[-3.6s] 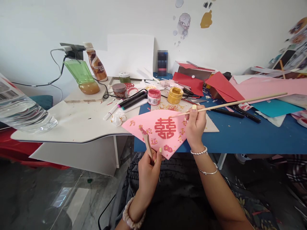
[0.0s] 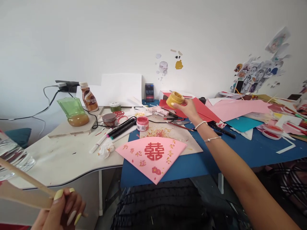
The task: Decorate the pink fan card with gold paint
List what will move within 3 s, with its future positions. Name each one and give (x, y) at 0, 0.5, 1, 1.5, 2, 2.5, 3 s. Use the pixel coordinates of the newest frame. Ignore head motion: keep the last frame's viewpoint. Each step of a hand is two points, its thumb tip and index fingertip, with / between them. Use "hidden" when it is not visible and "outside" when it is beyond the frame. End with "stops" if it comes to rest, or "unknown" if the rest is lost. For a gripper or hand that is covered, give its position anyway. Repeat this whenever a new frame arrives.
long thin wooden stick: hidden hidden hidden (55, 176) (45, 184) (34, 185) (32, 183)
flat wooden spatula: hidden hidden hidden (42, 188) (29, 194) (16, 200) (17, 198)
gold paint jar: hidden (164, 114) (160, 118) (161, 118) (157, 118) (157, 118) hidden
red paint jar: (142, 123) (142, 123) (142, 123) (142, 123) (142, 123) (142, 124) (142, 114)

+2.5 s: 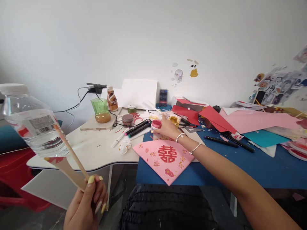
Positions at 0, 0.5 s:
red paint jar: (156, 127) (158, 117)
right hand: (153, 132)/(162, 115) (155, 120)/(163, 105)

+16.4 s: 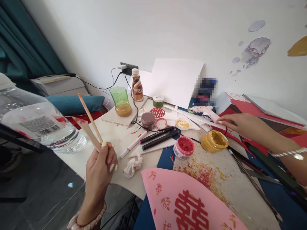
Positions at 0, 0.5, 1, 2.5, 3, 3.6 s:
pink fan-shaped card: (187, 208) (187, 208) (187, 208) (187, 208) (188, 215) (183, 215)
long thin wooden stick: (94, 125) (104, 138) (114, 138) hidden (137, 143) (135, 143)
flat wooden spatula: (90, 134) (99, 149) (109, 154) hidden (130, 151) (128, 149)
crumpled white tissue: (133, 166) (133, 166) (133, 166) hidden (128, 145) (128, 145)
left hand: (110, 142)/(113, 147) (121, 166)/(109, 172) (130, 175)/(121, 167) unknown
right hand: (223, 122)/(219, 122) (241, 145)/(236, 146) (245, 154)/(239, 156) (250, 222)/(259, 209) outside outside

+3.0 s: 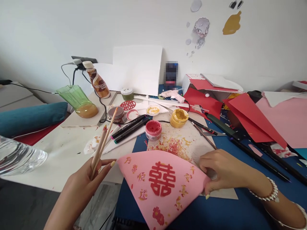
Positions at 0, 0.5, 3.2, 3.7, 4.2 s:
pink fan-shaped card: (161, 183) (158, 184) (150, 154) (163, 167) (166, 169)
long thin wooden stick: (105, 141) (102, 141) hidden hidden (98, 118)
flat wooden spatula: (98, 150) (95, 149) hidden hidden (95, 130)
right hand: (203, 196)/(210, 177) (200, 192)/(207, 177) (213, 146)/(202, 141) (224, 161)/(213, 152) (219, 147)/(215, 146)

